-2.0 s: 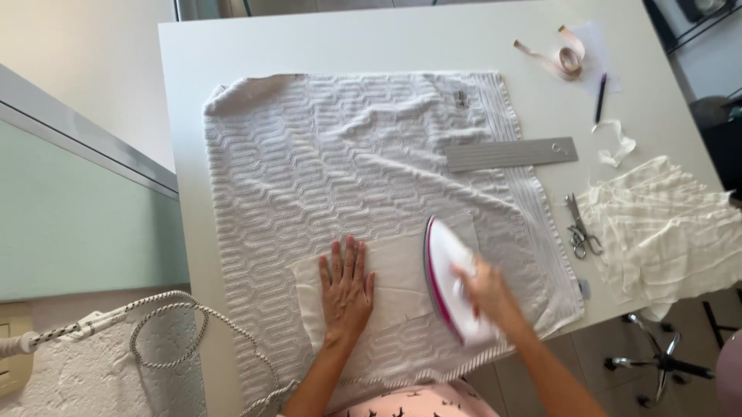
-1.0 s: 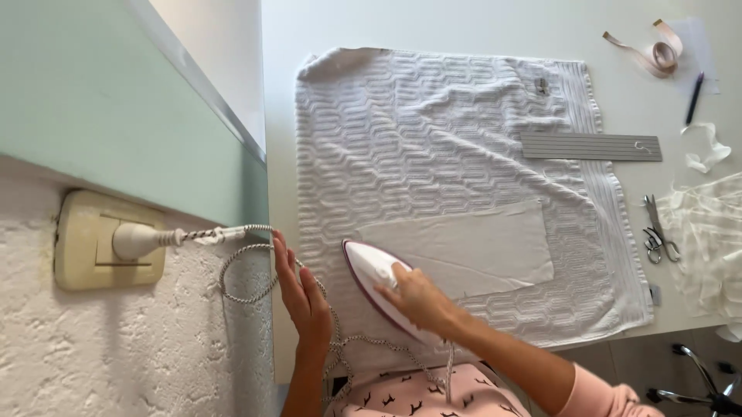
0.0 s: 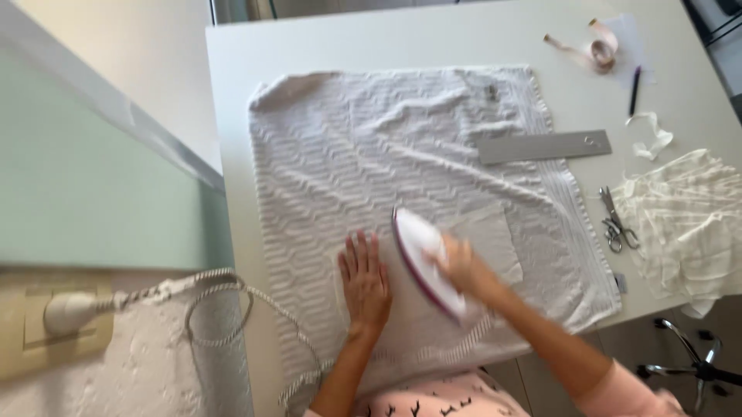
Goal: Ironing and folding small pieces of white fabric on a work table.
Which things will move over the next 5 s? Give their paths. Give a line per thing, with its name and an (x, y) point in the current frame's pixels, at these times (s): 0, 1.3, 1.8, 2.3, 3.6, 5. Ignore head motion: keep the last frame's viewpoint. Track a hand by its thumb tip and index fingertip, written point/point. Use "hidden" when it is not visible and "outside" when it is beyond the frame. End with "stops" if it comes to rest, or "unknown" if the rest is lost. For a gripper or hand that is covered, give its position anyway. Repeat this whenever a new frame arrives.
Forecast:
white and magenta iron: (430, 263) (447, 264) (367, 295) (357, 283) (422, 289) (489, 253)
left hand: (381, 260)/(372, 232) (384, 265)/(373, 237) (281, 272)/(261, 246) (275, 287)/(254, 261) (376, 275)/(358, 248) (406, 262)/(396, 233)
right hand: (418, 263)/(435, 255) (444, 267)/(461, 216) (355, 289)/(372, 293) (344, 279)/(363, 277) (412, 277)/(425, 285) (487, 240)/(495, 258)

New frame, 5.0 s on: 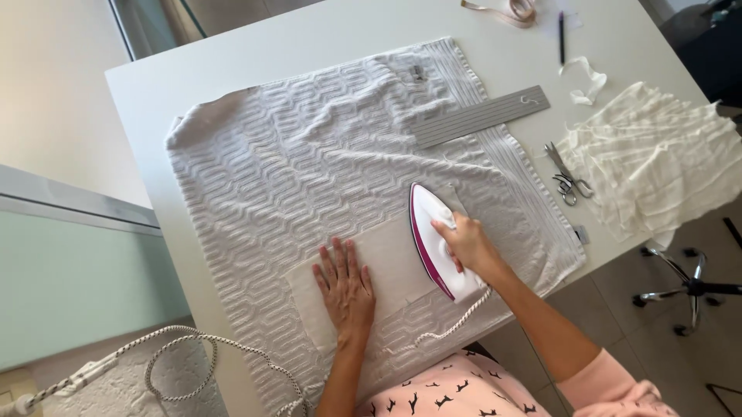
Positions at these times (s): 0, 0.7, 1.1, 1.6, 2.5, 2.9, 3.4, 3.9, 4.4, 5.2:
white and magenta iron: (443, 242) (460, 244) (457, 245) (386, 265) (335, 290) (429, 256) (467, 260) (468, 248) (452, 265) (361, 311)
left hand: (366, 269)/(349, 243) (363, 271)/(346, 243) (363, 267)/(345, 240) (324, 286)/(299, 261) (281, 312)/(253, 285) (365, 283)/(348, 256) (363, 279)/(346, 252) (361, 278)/(345, 251) (349, 281)/(327, 256) (306, 326)/(273, 298)
right hand: (437, 230)/(450, 245) (452, 222)/(459, 235) (449, 223)/(454, 235) (373, 254)/(383, 257) (321, 289)/(339, 284) (421, 246)/(430, 254) (460, 240)/(465, 249) (463, 231)/(468, 243) (442, 243)/(449, 247) (352, 306)/(364, 287)

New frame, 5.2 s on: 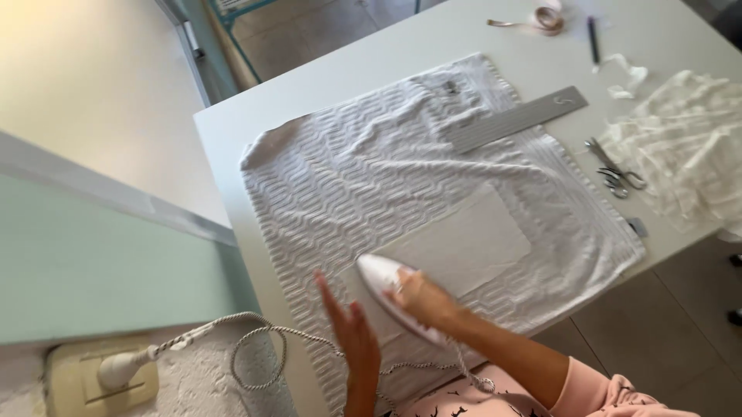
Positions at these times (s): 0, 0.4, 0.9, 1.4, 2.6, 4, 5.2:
white and magenta iron: (401, 298) (484, 247) (515, 246) (554, 240) (572, 233) stops
rectangular white fabric piece: (438, 257) (438, 257) (438, 257) (438, 257) (428, 271) (403, 203) (399, 208)
left hand: (352, 301)/(323, 278) (413, 277)/(395, 249) (403, 271)/(383, 246) (385, 271)/(357, 253) (353, 286)/(333, 265) (386, 109)/(391, 108) (463, 276)/(457, 277)
right hand: (392, 292)/(404, 278) (478, 229)/(488, 241) (507, 226)/(517, 229) (548, 221)/(554, 232) (493, 196)/(481, 179) (463, 274)/(462, 273) (469, 275)/(471, 271)

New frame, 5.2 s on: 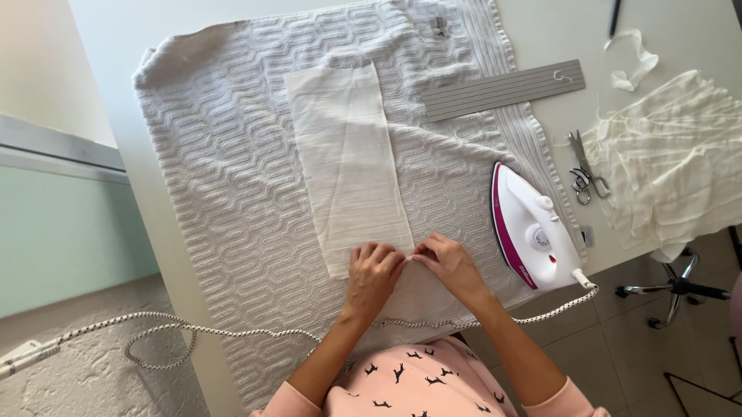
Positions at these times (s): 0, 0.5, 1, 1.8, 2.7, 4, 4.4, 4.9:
white and magenta iron: (531, 227) (526, 225) (492, 259) (473, 260) (439, 262) (400, 265) (441, 271) (436, 268)
left hand: (407, 259)/(401, 259) (410, 256)/(402, 258) (410, 255)/(402, 256) (371, 264)/(368, 263) (342, 273)/(336, 279) (301, 286)/(306, 269) (353, 297)/(346, 266) (343, 298)/(333, 267)
right hand: (414, 260)/(418, 255) (516, 209)/(540, 193) (481, 273)/(500, 261) (454, 280)/(474, 266) (418, 286)/(436, 270) (376, 291)/(398, 274) (419, 285)/(442, 272) (410, 290)/(434, 275)

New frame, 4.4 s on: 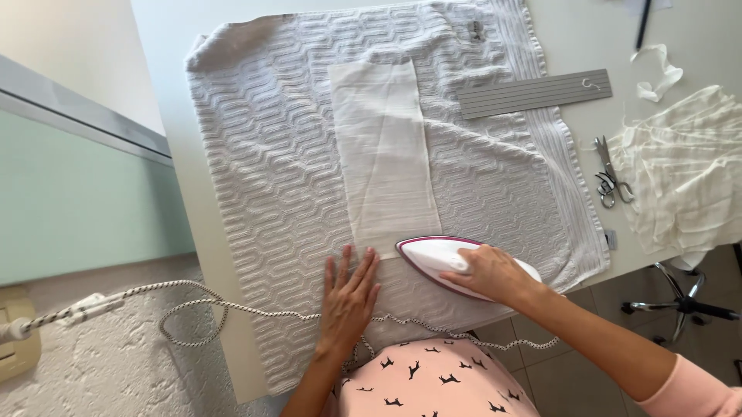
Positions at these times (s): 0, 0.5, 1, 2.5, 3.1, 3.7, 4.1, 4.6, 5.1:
white and magenta iron: (461, 266) (457, 262) (401, 264) (408, 288) (445, 277) (444, 271) (405, 273) (417, 277) (518, 242)
left hand: (380, 284)/(374, 254) (371, 283)/(363, 253) (333, 282)/(311, 252) (363, 300)/(353, 266) (382, 298)/(373, 263) (380, 298)/(371, 264) (360, 297)/(332, 265) (380, 290)/(366, 253) (364, 249)/(352, 218)
right hand: (443, 276)/(465, 265) (436, 280)/(458, 267) (377, 285)/(404, 270) (398, 276)/(426, 276) (439, 266)/(464, 274) (439, 259)/(459, 274) (394, 267)/(415, 267) (413, 272)/(437, 264) (516, 230)/(537, 230)

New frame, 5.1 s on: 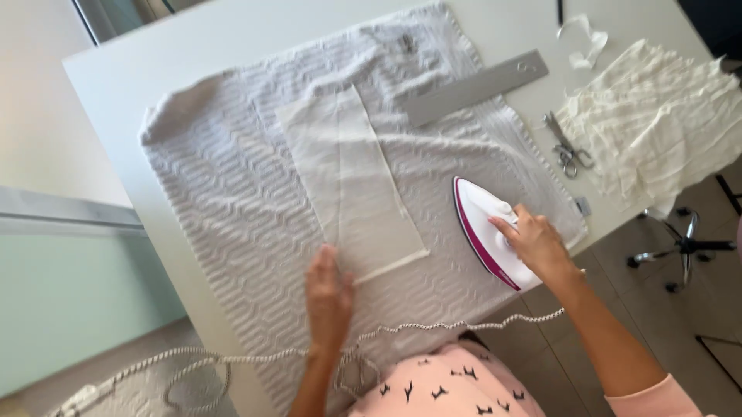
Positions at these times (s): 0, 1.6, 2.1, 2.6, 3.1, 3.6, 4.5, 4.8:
white and magenta iron: (496, 234) (511, 224) (511, 224) (511, 224) (511, 224) (511, 224) (511, 224) (503, 219)
rectangular white fabric piece: (350, 185) (363, 227) (338, 211) (359, 265) (353, 261) (360, 267) (366, 256) (362, 253)
left hand: (351, 274)/(333, 248) (388, 301)/(387, 289) (251, 289)/(248, 265) (280, 320)/(264, 303) (417, 213)/(426, 189) (431, 212)/(440, 209) (441, 253)/(451, 252) (433, 253)/(451, 253)
right hand: (492, 223)/(512, 218) (392, 166)/(370, 174) (441, 186)/(434, 178) (450, 262)/(457, 248) (445, 268)/(459, 253) (447, 270)/(452, 264) (451, 270)/(451, 268) (501, 222)/(518, 210)

